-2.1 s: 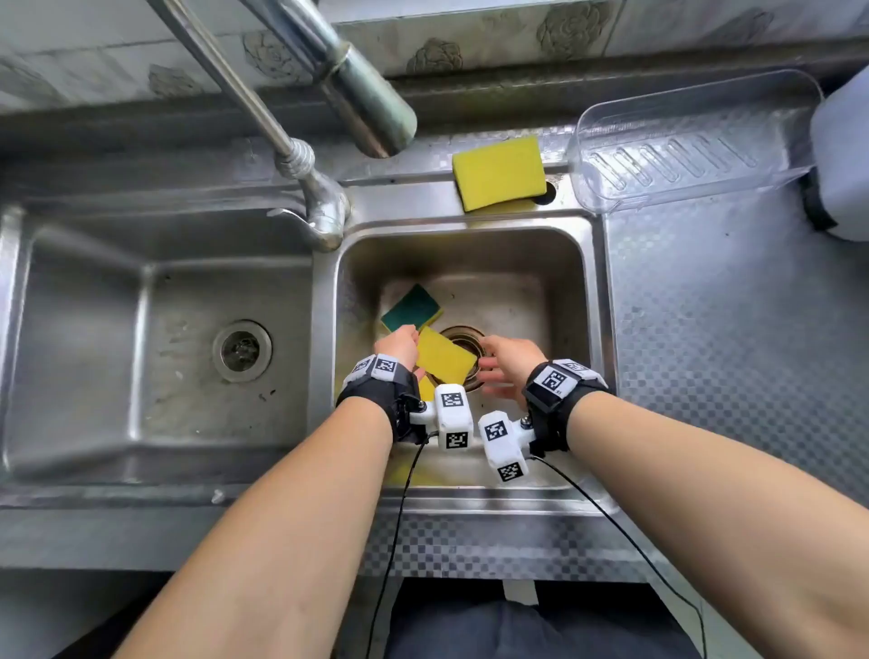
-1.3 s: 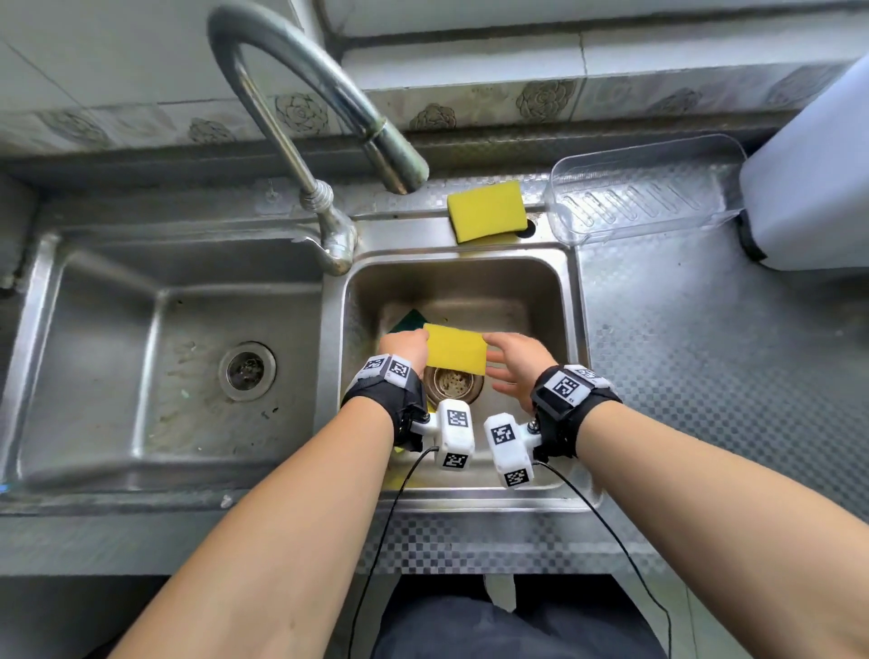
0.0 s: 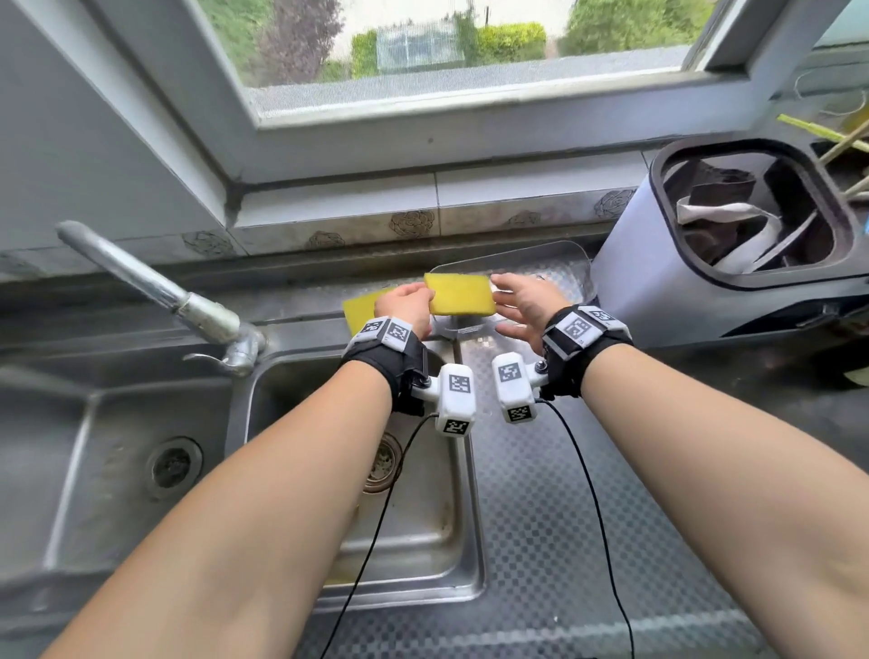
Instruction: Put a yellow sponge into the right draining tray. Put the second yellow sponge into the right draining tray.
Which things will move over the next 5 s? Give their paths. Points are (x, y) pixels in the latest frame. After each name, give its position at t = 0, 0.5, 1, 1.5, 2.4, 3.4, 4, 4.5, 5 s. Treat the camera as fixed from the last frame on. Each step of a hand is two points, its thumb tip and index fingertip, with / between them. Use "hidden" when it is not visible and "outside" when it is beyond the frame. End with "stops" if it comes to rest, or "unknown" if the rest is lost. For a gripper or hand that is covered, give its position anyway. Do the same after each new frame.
yellow sponge with green pad: (337, 498) (337, 498) (337, 498) (337, 498) (337, 498) (331, 502) (353, 440) (408, 371) (476, 290)
left hand: (431, 292)/(430, 288) (428, 295)/(429, 291) (407, 309)/(410, 301) (322, 412)/(331, 411) (302, 468)/(304, 474) (288, 493)/(297, 492) (318, 426)/(327, 430) (362, 361)/(377, 359) (448, 271)/(460, 275)
right hand: (487, 279)/(486, 286) (475, 282)/(479, 289) (486, 272)/(485, 280) (392, 362)/(385, 376) (338, 460)/(345, 471) (319, 466)/(334, 478) (358, 407)/(365, 414) (430, 350)/(424, 359) (500, 256)/(495, 266)

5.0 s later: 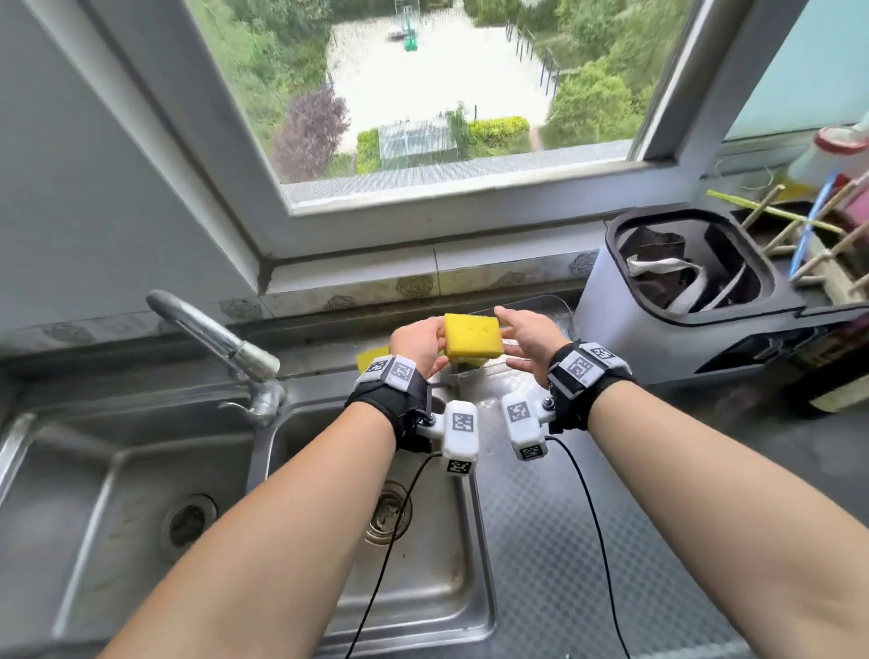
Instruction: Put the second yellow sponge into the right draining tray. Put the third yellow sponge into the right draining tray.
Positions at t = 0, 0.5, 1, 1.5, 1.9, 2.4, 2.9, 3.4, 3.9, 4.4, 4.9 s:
yellow sponge with green pad: (472, 337) (491, 334) stops
yellow sponge with green pad: (334, 469) (334, 469) (334, 469) (334, 469) (334, 469) (339, 465) (355, 462) (411, 416) (501, 318) (519, 322) (516, 327)
left hand: (447, 321)/(457, 323) (469, 308)/(480, 312) (433, 310)/(444, 321) (341, 393)/(357, 399) (319, 473)/(331, 473) (328, 471)/(331, 479) (337, 451)/(338, 468) (380, 408)/(383, 406) (496, 317)/(477, 305) (526, 324)/(506, 314) (503, 307)/(490, 303)
right hand: (490, 307)/(487, 316) (497, 306)/(500, 326) (497, 294)/(501, 311) (401, 347)/(396, 361) (363, 443)/(368, 453) (338, 443)/(351, 457) (358, 436)/(364, 440) (424, 401)/(427, 402) (522, 320)/(522, 321) (533, 329)/(530, 323) (526, 328)/(520, 324)

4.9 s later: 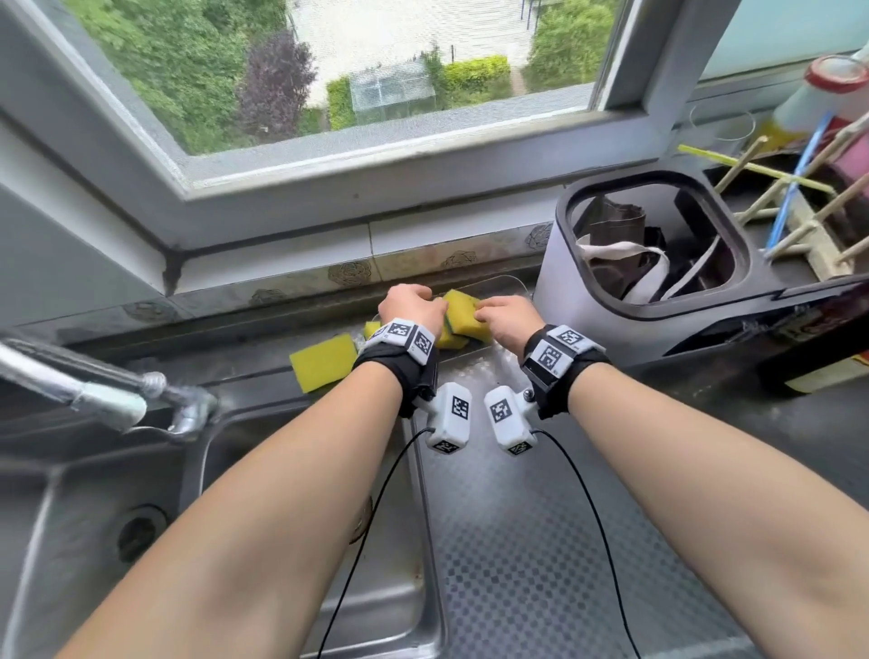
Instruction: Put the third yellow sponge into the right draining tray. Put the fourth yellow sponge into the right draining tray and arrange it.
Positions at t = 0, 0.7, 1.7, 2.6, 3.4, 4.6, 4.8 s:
yellow sponge with green pad: (323, 363) (323, 363) (294, 363) (500, 296) (489, 306) stops
left hand: (445, 297)/(433, 291) (291, 373)/(298, 368) (273, 358)/(268, 348) (498, 284)/(487, 279) (473, 300)/(477, 295) (416, 327)/(419, 326) (377, 331)/(379, 333)
right hand: (474, 318)/(469, 312) (356, 334)/(350, 334) (299, 371)/(312, 355) (491, 317)/(495, 299) (487, 321)/(489, 302) (493, 337)/(483, 319) (494, 342)/(488, 336)

